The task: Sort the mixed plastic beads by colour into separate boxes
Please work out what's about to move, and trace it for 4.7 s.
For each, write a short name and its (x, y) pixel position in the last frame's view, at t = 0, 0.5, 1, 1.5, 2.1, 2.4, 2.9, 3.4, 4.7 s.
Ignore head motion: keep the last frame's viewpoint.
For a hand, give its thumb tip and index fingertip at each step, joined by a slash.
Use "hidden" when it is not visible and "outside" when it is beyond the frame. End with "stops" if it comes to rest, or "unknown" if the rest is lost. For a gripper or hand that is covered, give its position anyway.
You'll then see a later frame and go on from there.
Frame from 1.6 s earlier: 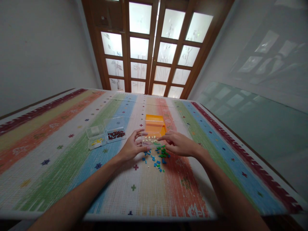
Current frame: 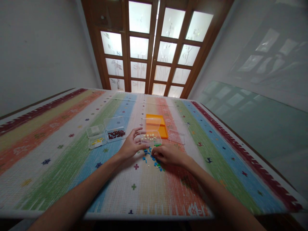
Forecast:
right hand: (158, 156)/(154, 159) (156, 156)/(154, 158) (159, 150)/(158, 151) (161, 141)/(161, 142) (161, 142)/(158, 143) (164, 139)/(159, 141) (163, 141)/(158, 142) (162, 156)/(158, 158) (160, 143)/(159, 145)

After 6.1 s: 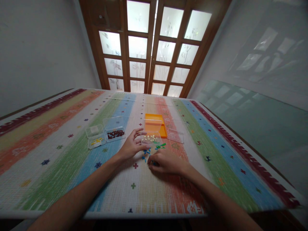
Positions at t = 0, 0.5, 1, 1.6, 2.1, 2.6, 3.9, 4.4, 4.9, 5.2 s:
small cream bead: (149, 166) (153, 150) (157, 137) hidden hidden hidden hidden hidden hidden hidden
right hand: (152, 166)/(150, 168) (155, 151)/(153, 152) (159, 138)/(157, 140) (163, 139)/(157, 140) (164, 159)/(161, 161) (164, 166)/(161, 167) (164, 161)/(161, 162) (159, 142)/(156, 143) (157, 139)/(153, 140) (162, 140)/(156, 142)

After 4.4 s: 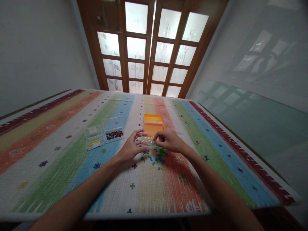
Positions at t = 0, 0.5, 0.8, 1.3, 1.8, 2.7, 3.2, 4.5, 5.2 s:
clear hinged box for cream beads: (152, 137) (151, 138) (151, 137) (151, 136) (150, 136) (151, 137) (151, 136) (147, 130) (155, 137)
left hand: (150, 150)/(144, 132) (149, 149)/(145, 131) (149, 148)/(144, 131) (149, 148)/(144, 130) (149, 147)/(144, 131) (150, 149)/(144, 130) (149, 148)/(144, 131) (146, 143)/(139, 128) (151, 151)/(146, 129)
right hand: (157, 143)/(155, 143) (156, 139)/(152, 141) (161, 140)/(154, 142) (159, 162)/(157, 163) (160, 165)/(158, 167) (158, 137)/(156, 141) (161, 138)/(156, 139) (168, 147)/(165, 147) (162, 152)/(169, 129)

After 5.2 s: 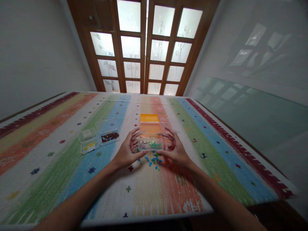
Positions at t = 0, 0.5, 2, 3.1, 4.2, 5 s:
clear hinged box for cream beads: (151, 137) (152, 136) (132, 126) (130, 128) stops
left hand: (147, 152)/(141, 130) (145, 149)/(148, 138) (131, 134)/(131, 138) (129, 136)/(129, 139) (142, 147)/(146, 148) (141, 147)/(145, 148)
right hand: (158, 153)/(164, 129) (157, 150)/(162, 132) (172, 138)/(168, 138) (163, 148)/(161, 149) stops

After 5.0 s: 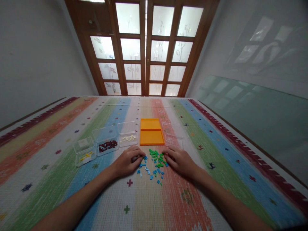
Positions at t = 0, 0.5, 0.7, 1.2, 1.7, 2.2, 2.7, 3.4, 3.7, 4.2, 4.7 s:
long green bead: hidden (163, 154) (162, 148) (154, 137) stops
small green bead: hidden hidden hidden (142, 153) (141, 148) (148, 135) stops
left hand: (141, 158)/(145, 158) (139, 157)/(145, 158) (141, 157)/(145, 158) (142, 155)/(142, 156) (141, 151)/(142, 151) (145, 136)/(148, 137) (144, 134)/(150, 132) (145, 151)/(149, 155) (145, 146)/(148, 148) (141, 138)/(143, 140) (144, 138)/(146, 141)
right hand: (165, 156)/(162, 156) (165, 156)/(166, 157) (163, 151)/(165, 152) (156, 138)/(154, 138) (159, 138)/(156, 139) (160, 152)/(154, 154) (161, 153)/(160, 154) (160, 138)/(159, 138) (158, 139)/(156, 140) (154, 150)/(149, 154) (155, 148)/(151, 150)

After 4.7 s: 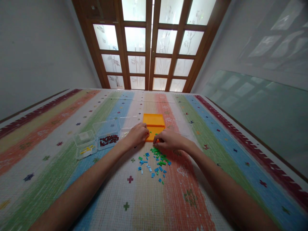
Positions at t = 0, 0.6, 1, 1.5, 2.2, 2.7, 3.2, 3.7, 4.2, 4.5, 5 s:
left hand: (147, 134)/(148, 137) (145, 134)/(149, 136) (148, 134)/(150, 135) (147, 133)/(148, 134) (148, 140)/(151, 141) (149, 149)/(152, 152) (148, 140)/(151, 143) (145, 135)/(147, 137) (145, 135)/(147, 138) (150, 138)/(153, 140) (149, 149)/(150, 155)
right hand: (158, 144)/(154, 146) (159, 146)/(154, 149) (159, 146)/(153, 149) (157, 146)/(152, 148) (164, 132)/(162, 132) (166, 134)/(163, 134) (162, 138)/(158, 138) (161, 147)/(155, 149) stops

